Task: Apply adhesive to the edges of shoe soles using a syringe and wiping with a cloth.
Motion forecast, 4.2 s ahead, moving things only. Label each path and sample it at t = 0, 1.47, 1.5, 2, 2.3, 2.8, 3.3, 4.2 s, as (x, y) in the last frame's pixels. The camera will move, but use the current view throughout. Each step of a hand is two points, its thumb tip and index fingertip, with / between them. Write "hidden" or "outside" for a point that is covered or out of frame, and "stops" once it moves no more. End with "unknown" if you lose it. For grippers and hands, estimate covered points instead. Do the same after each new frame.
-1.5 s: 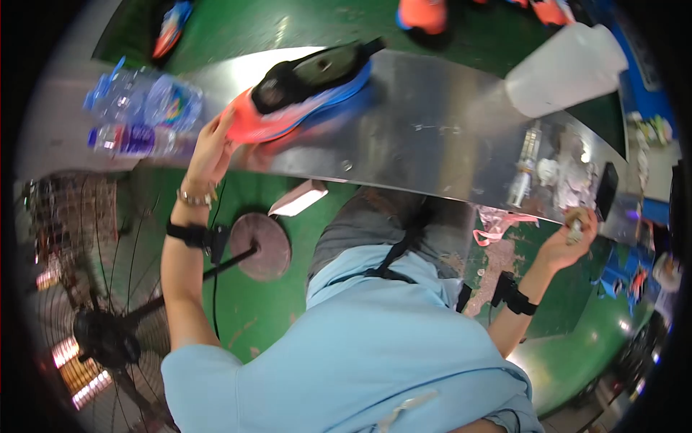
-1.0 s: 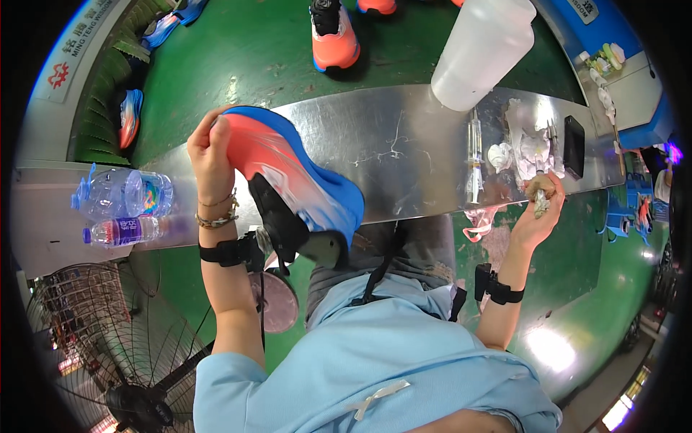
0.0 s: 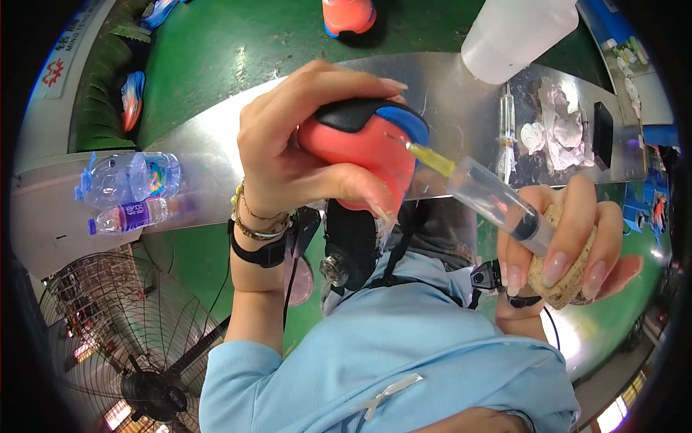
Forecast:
syringe held with wiping pad and cloth: (514, 216) (416, 184) (412, 185) (420, 208) (422, 195) (406, 185) (407, 204) (490, 223)
coral and blue running shoe: (362, 173) (316, 146) (311, 148) (303, 165) (303, 149) (307, 167) (331, 197) (358, 172)
left hand: (390, 217)/(382, 86) (238, 105)/(254, 49) (231, 100)/(250, 51) (206, 100)/(229, 79) (219, 93)/(241, 98) (228, 195)/(243, 200) (328, 266)/(339, 243) (409, 191)/(430, 161)
right hand: (639, 269)/(586, 280) (517, 200)/(452, 204) (507, 196)/(443, 203) (497, 211)/(443, 225) (483, 203)/(435, 211) (452, 178)/(410, 185) (465, 185)/(413, 197) (574, 256)/(523, 263)

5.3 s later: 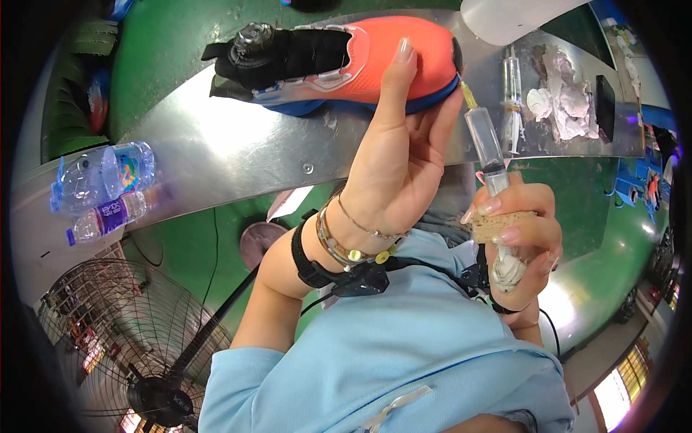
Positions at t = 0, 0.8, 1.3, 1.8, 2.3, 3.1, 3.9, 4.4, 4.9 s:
syringe held with wiping pad and cloth: (494, 173) (582, 175) (572, 170) (572, 164) (586, 158) (573, 181) (466, 164) (470, 178) (458, 154)
coral and blue running shoe: (341, 65) (155, 35) (149, 39) stops
coral and blue running shoe: hidden outside outside (289, 148) (292, 149) (381, 127) (297, 119) (294, 114) (292, 106)
left hand: (401, 53)/(428, 60) (157, 53)/(175, 50) outside (261, 219)/(276, 205) (210, 101)/(208, 78) (455, 159)/(443, 4) outside (230, 6)/outside (210, 85)/(225, 87)
right hand: (557, 264)/(494, 233) (597, 192)/(588, 164) (581, 176)/(575, 154) (590, 171)/(578, 145) (621, 187)/(600, 140) (664, 240)/(636, 245) (555, 168)/(506, 184) (543, 187)/(493, 195) (514, 153)/(467, 148)

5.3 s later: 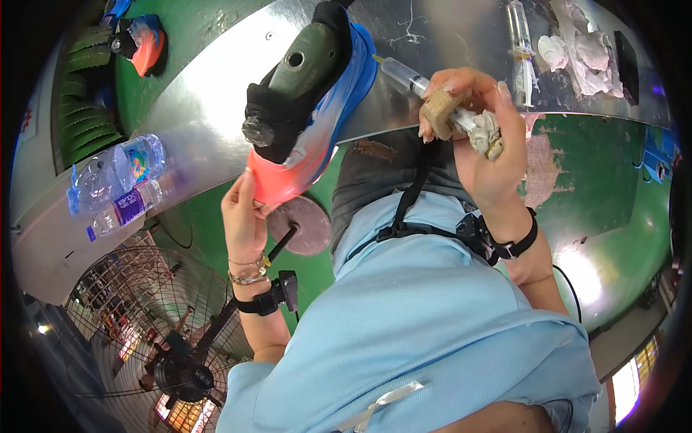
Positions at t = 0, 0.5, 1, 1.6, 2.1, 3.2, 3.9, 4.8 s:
syringe held with wiping pad and cloth: (432, 97) (438, 135) (530, 176) (555, 158) (533, 102) (606, 150) (607, 113) (592, 111)
coral and blue running shoe: (311, 106) (331, 116) (356, 89) (365, 72) (359, 26) outside (157, 26) (157, 26)
coral and blue running shoe: outside outside outside outside outside outside outside (286, 49)
left hand: (248, 173)/(265, 168) (343, 203)/(356, 155) (412, 140)/(436, 99) (428, 78)/(462, 45) (435, 19)/(456, 12) (271, 11)/outside outside (237, 140)/(257, 124)
right hand: (505, 89)/(443, 83) (519, 119)/(441, 121) (623, 223)/(571, 203) (639, 257)/(591, 202) (623, 244)/(560, 133) (596, 224)/(595, 165) (624, 136)/(608, 106) (608, 117)/(592, 96)

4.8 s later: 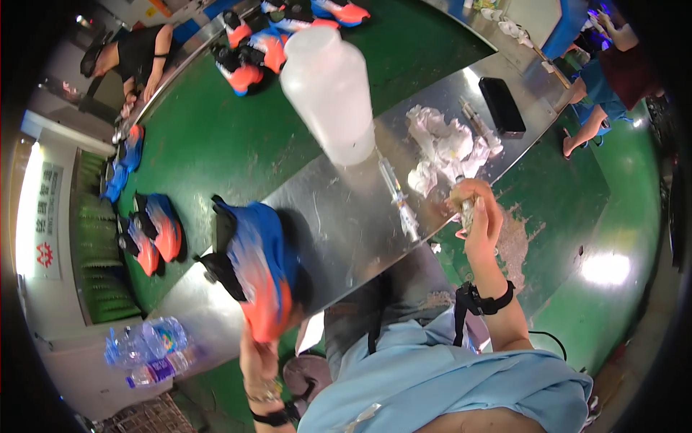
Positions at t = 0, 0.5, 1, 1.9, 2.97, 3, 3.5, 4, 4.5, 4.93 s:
syringe held with wiping pad and cloth: (466, 204) (470, 200) (379, 312) (353, 284) (361, 300) (362, 299) (347, 288) (342, 304) (364, 325) (411, 309)
coral and blue running shoe: (254, 268) (262, 334) (264, 322) (253, 293) (267, 279) (268, 278) (270, 276) (299, 309) (301, 308) (307, 286)
left hand: (241, 325)/(252, 311) (211, 336)/(202, 326) (282, 323)/(231, 263) (235, 293)/(207, 222) (186, 234)/(203, 237) (186, 234)/(203, 234) (198, 281)/(206, 276) (313, 363)/(311, 345) (341, 352)/(347, 318) (361, 294)/(361, 262)
right hand: (480, 197)/(463, 189) (485, 189)/(465, 180) (462, 339)/(433, 356) (416, 297)/(402, 312) (408, 290)/(376, 307) (409, 290)/(376, 306) (380, 272)/(347, 288) (374, 282)/(343, 294) (407, 302)/(371, 316) (489, 308)/(437, 319)

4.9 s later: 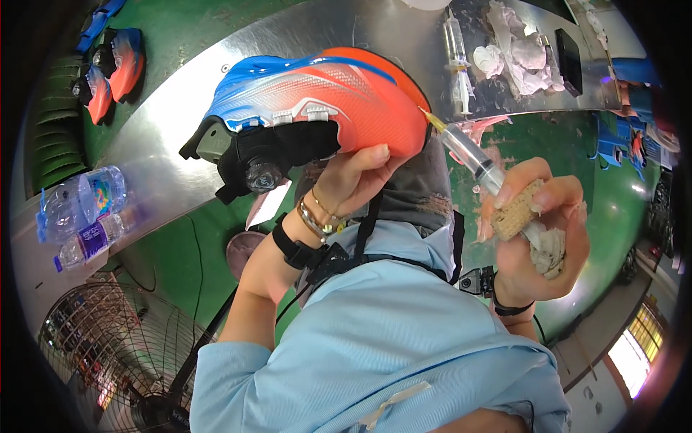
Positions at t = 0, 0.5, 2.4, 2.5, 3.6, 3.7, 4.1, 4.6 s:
syringe held with wiping pad and cloth: (492, 179) (481, 156) (547, 109) (549, 110) (525, 106) (545, 107) (552, 162) (492, 83)
coral and blue running shoe: (314, 114) (311, 82) (128, 47) stops
coral and blue running shoe: hidden hidden outside outside (239, 145) (256, 125) (306, 93) (281, 86)
left hand: (384, 150)/(393, 110) (387, 81)/(396, 65) outside outside (144, 129)/(139, 107) (200, 88)/(182, 36) (333, 74)/outside (234, 50)/outside
right hand: (596, 214)/(535, 203) (573, 216)/(511, 181) (571, 142)/(549, 118) (574, 142)/(551, 119) (567, 126)/(538, 91) (623, 186)/(577, 137) (664, 241)/(634, 243) (616, 150)/(543, 169)

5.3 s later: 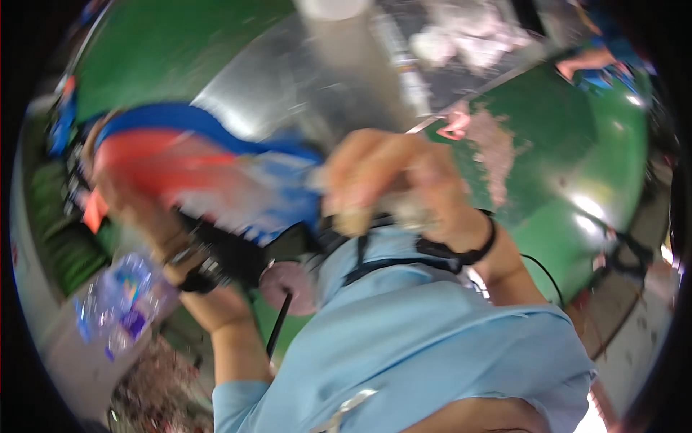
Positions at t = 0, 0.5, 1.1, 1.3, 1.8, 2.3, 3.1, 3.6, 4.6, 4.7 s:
syringe held with wiping pad and cloth: (351, 200) (350, 207) (342, 173) (334, 175) (333, 193) (388, 227) (450, 194) (421, 191) (479, 87) (493, 79)
coral and blue running shoe: (211, 189) (210, 188) (224, 157) (228, 176) (266, 204) (263, 208) (283, 158) (253, 118) (90, 149) (97, 126)
left hand: (108, 158)/(114, 130) (90, 160)/(106, 127) (136, 160)/(155, 154) (155, 223)/(171, 218) (299, 276)/(297, 246) (327, 261)/(336, 209) (356, 132)/(365, 96) (319, 100)/(339, 83) (104, 184)/(109, 174) (111, 152)/(111, 150)
right hand: (418, 160)/(359, 203) (432, 184)/(378, 216) (392, 144)/(344, 167) (385, 148)/(336, 171) (393, 160)/(340, 184) (492, 203)/(419, 221) (561, 256)/(492, 234) (513, 274)/(460, 237) (521, 131)/(492, 102) (532, 107)/(505, 84)

